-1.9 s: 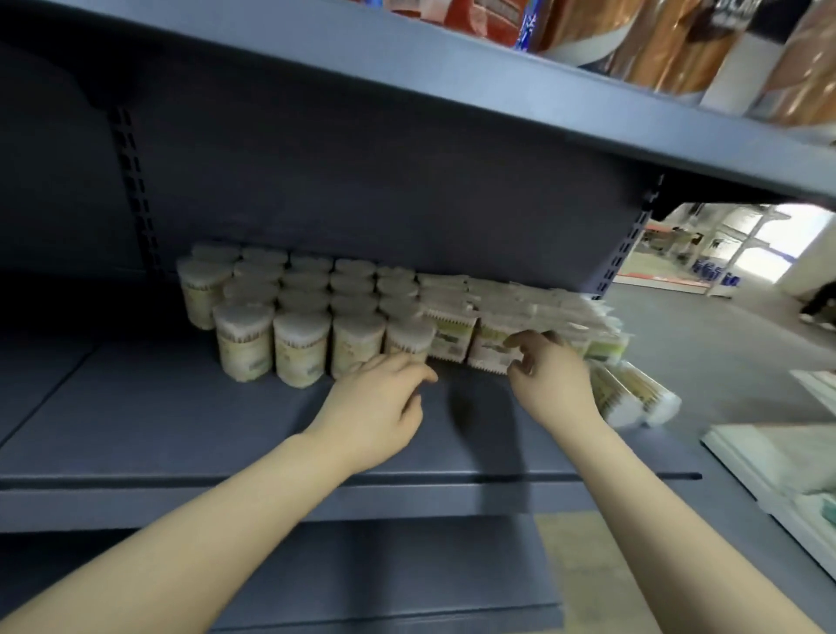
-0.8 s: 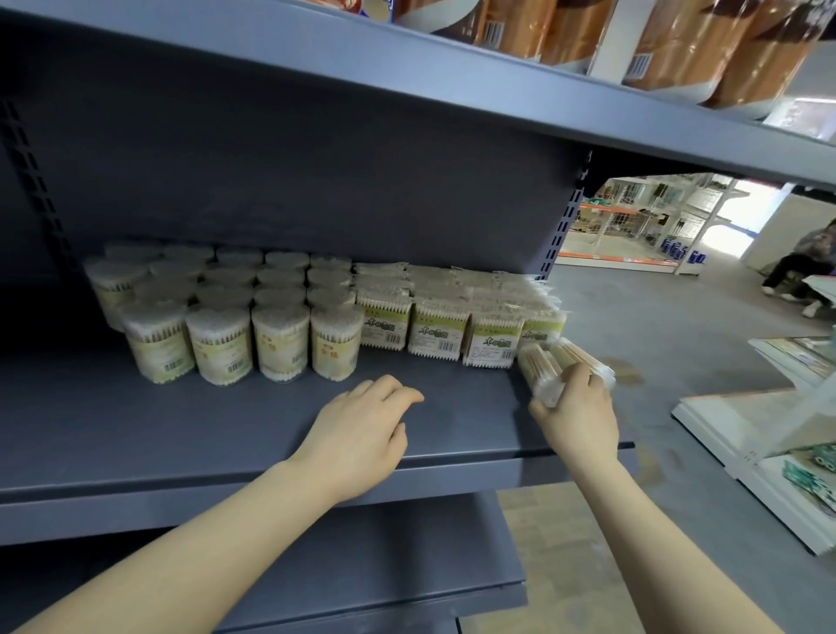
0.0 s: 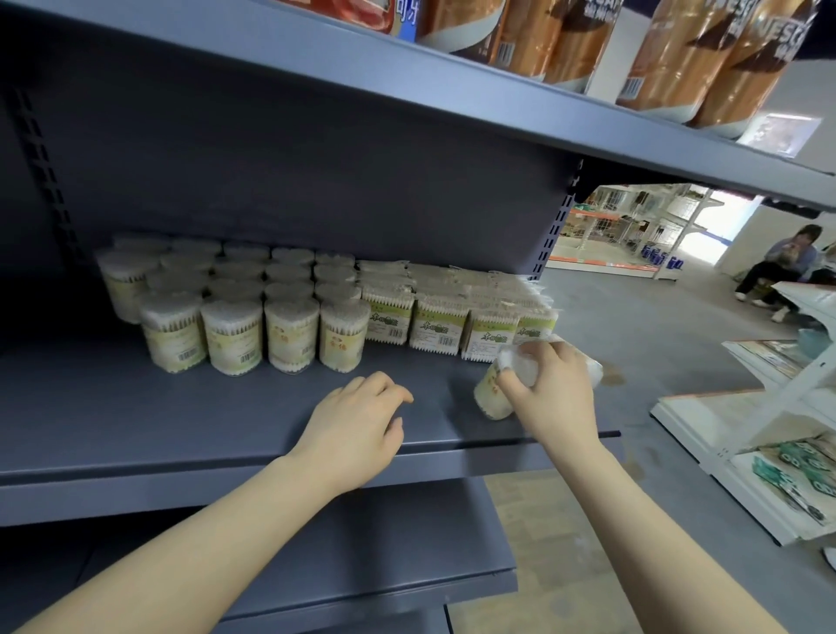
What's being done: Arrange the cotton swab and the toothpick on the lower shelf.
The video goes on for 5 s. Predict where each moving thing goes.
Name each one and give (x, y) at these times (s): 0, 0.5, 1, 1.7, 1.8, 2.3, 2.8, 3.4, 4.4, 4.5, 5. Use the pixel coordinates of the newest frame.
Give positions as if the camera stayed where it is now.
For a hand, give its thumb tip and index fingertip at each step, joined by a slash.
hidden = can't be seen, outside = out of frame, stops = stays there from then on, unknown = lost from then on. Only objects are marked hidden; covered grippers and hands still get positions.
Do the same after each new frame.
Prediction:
heart-shaped cotton swab container: (503, 386) (397, 374) (322, 360) (240, 357) (218, 360) (101, 370) (84, 363) (102, 307) hidden hidden (114, 305)
left hand: (409, 401)/(423, 375) (377, 416)/(365, 369) (339, 391)/(306, 385) (264, 395)/(236, 350) (242, 400)/(214, 356) (122, 400)/(78, 374) (88, 363)/(94, 314) (91, 310)/(112, 299) (111, 282)/(134, 250) (125, 281)/(143, 251) (212, 317)/(240, 314)
right hand: (504, 368)/(520, 346) (404, 328)/(402, 324) (329, 306)/(328, 329) (244, 304)/(236, 309) (228, 300)/(218, 307) (203, 294)/(186, 287) (198, 284)/(181, 266) (171, 281)/(164, 267) (179, 280)/(166, 262) (195, 274)/(176, 254) (282, 293)/(267, 283)

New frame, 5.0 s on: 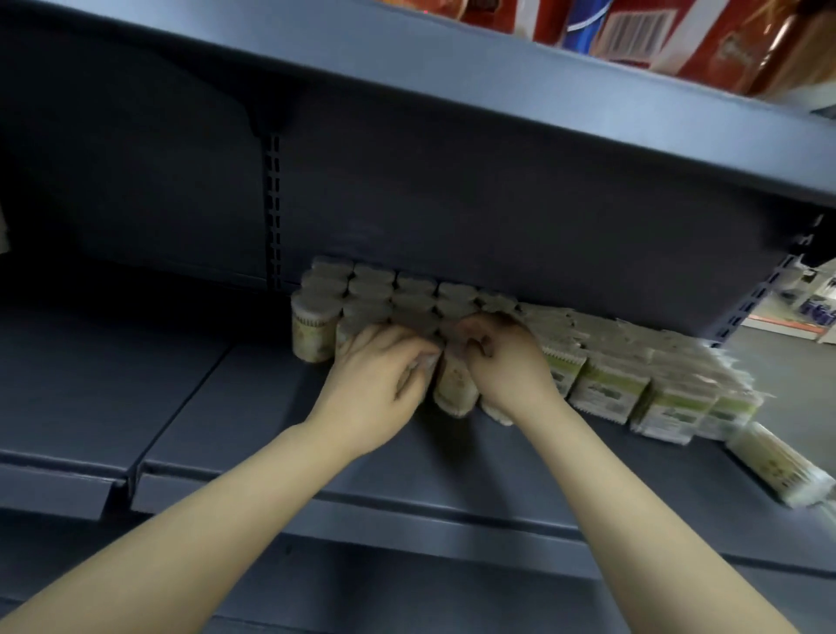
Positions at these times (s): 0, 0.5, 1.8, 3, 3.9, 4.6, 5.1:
heart-shaped cotton swab container: (781, 464) (781, 464) (781, 467) (677, 448) (501, 434) (427, 414) (340, 394)
left hand: (423, 363)/(434, 357) (543, 434)/(562, 424) (681, 484)/(689, 472) (634, 465)/(610, 445) (511, 471)/(471, 465) (441, 455)/(413, 406) (349, 424)/(316, 390)
right hand: (472, 340)/(452, 324) (616, 416)/(589, 390) (783, 493)/(817, 481) (687, 406)/(681, 398) (499, 373)/(498, 381) (422, 376)/(426, 362) (434, 342)/(419, 324)

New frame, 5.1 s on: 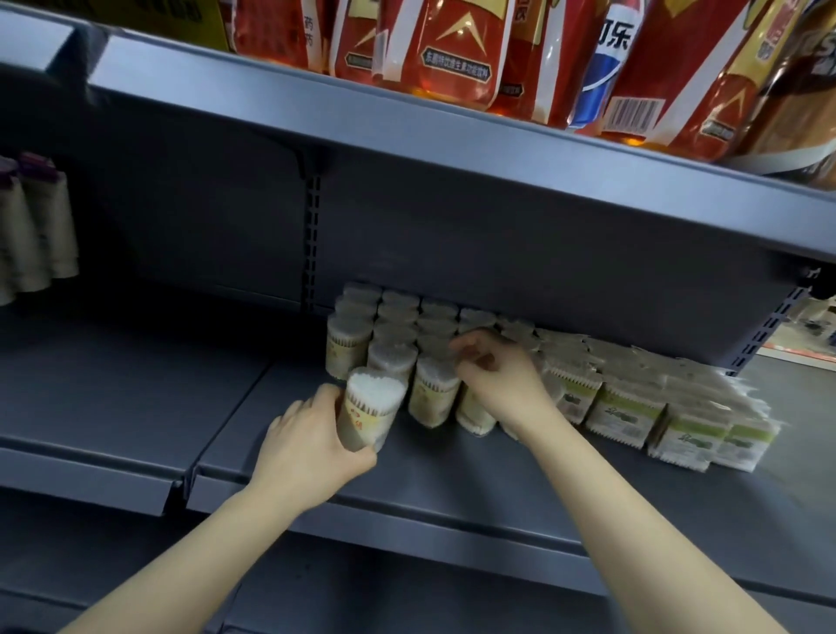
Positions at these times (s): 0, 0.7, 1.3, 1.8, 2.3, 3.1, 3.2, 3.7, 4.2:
heart-shaped cotton swab container: (370, 409) (347, 404) (353, 375) (355, 366) (331, 363) stops
left hand: (379, 436)/(350, 404) (343, 414)/(345, 363) (339, 375)/(353, 346) (347, 366)/(370, 346) (381, 380)/(394, 349) (549, 455)/(550, 438) (576, 472)/(574, 458) (625, 483)/(630, 473) (623, 459)/(628, 451)
right hand: (458, 362)/(444, 346) (430, 348)/(414, 328) (398, 344)/(386, 323) (398, 348)/(387, 324) (430, 350)/(418, 332) (596, 435)/(570, 398) (622, 446)/(595, 410) (688, 487)/(664, 463) (686, 446)/(720, 433)

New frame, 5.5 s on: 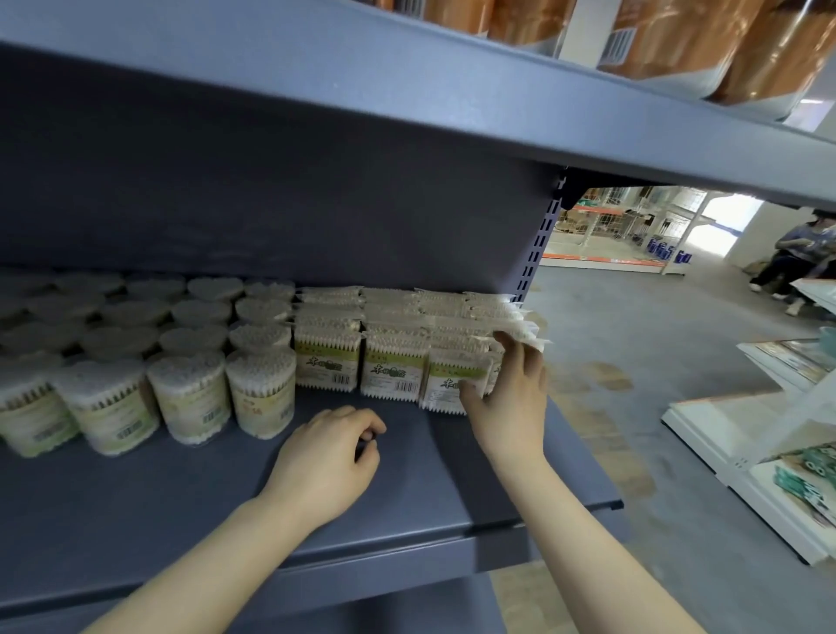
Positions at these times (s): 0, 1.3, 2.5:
left hand: (375, 428)/(391, 412) (397, 380)/(393, 317) (438, 418)/(449, 347)
right hand: (468, 383)/(493, 335) (460, 404)/(461, 341) (526, 420)/(531, 362)

